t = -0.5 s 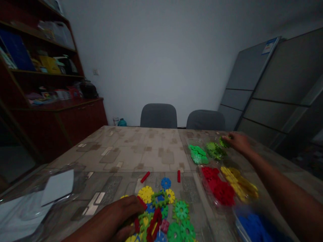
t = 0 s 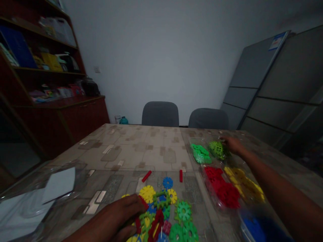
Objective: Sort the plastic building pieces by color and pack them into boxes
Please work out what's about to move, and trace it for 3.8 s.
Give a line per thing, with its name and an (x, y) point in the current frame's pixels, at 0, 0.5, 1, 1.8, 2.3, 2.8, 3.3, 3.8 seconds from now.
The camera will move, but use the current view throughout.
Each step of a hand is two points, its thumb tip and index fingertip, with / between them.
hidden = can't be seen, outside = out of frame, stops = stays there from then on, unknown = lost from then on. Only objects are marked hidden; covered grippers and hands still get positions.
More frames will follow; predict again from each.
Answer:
light green square toothed piece: (226, 144) (225, 146) (224, 148) (227, 149) (222, 149) (223, 147) hidden hidden
left hand: (139, 230)/(150, 209) (141, 230)/(151, 212) (139, 231)/(150, 210) (139, 228)/(151, 210) (140, 227)/(151, 211) (139, 228)/(151, 213) (139, 227)/(150, 210) (135, 205)/(142, 205)

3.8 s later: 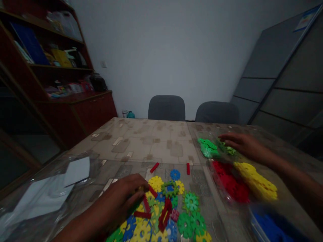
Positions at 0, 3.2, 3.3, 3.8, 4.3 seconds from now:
green snowflake disc: hidden outside outside outside (151, 210)
green snowflake disc: hidden (199, 232) (198, 231) outside hidden
left hand: (144, 193)/(151, 193) outside outside outside (149, 209)/(146, 214)
right hand: (225, 143)/(217, 141) (206, 236)/(197, 221) (205, 237)/(195, 217) outside outside

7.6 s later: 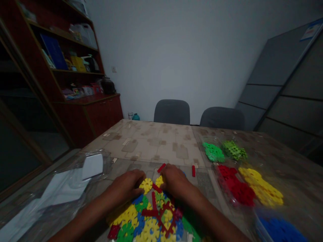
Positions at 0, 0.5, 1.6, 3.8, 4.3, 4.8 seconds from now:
yellow snowflake disc: (160, 182) (163, 181) (174, 202) hidden hidden hidden
yellow snowflake disc: (146, 185) (145, 186) (164, 202) hidden hidden hidden
yellow snowflake disc: hidden hidden hidden (134, 204) (140, 203) (146, 198)
left hand: (139, 191)/(141, 187) (142, 192)/(142, 187) (165, 214)/(162, 199) (115, 210)/(128, 198) (135, 201)/(140, 200) (135, 201)/(142, 197)
right hand: (161, 189)/(159, 176) (165, 190)/(161, 178) (169, 207)/(172, 204) (212, 237)/(204, 236) (213, 241)/(204, 240) outside

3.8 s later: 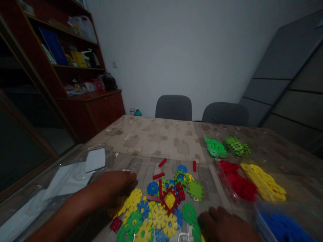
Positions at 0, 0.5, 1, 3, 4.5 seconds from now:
yellow snowflake disc: (136, 196) (141, 195) (146, 191) (158, 192) hidden
left hand: (117, 201)/(129, 190) (137, 193)/(141, 193) (136, 193)/(143, 190) (156, 195)/(153, 197) (120, 203)/(130, 193)
right hand: (211, 229)/(203, 227) (212, 232)/(204, 231) (210, 235)/(203, 237) unknown

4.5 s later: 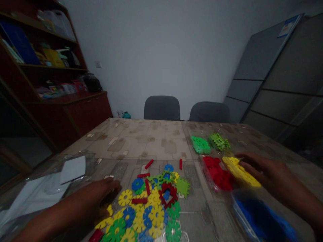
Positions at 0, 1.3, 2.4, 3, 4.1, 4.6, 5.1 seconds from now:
yellow snowflake disc: (125, 198) (114, 213) (147, 213) (150, 215) (170, 192) (246, 161) hidden
yellow snowflake disc: hidden (165, 219) (159, 216) (160, 215) (176, 194) (252, 162) hidden
left hand: (103, 212)/(114, 200) (99, 224)/(115, 207) (147, 223)/(147, 212) (148, 217)/(148, 219) (144, 205)/(149, 207) (144, 203)/(148, 206) unknown
right hand: (240, 164)/(234, 161) (170, 229)/(162, 213) (159, 225)/(160, 216) (165, 213)/(157, 210) (178, 194)/(176, 197) (251, 156)/(254, 162) (220, 173)/(214, 170)

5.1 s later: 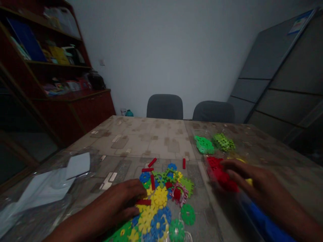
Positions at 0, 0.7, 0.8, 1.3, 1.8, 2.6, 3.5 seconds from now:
yellow snowflake disc: hidden hidden hidden (150, 221) (148, 208) (147, 198) (151, 208)
yellow snowflake disc: hidden (158, 202) (158, 202) (158, 202) (163, 203) (167, 209) (165, 205)
right hand: (226, 174)/(219, 171) (167, 205)/(164, 206) (168, 206)/(164, 206) (169, 208)/(163, 203) (165, 207)/(162, 204) (169, 212)/(168, 211) (165, 209)/(164, 205)

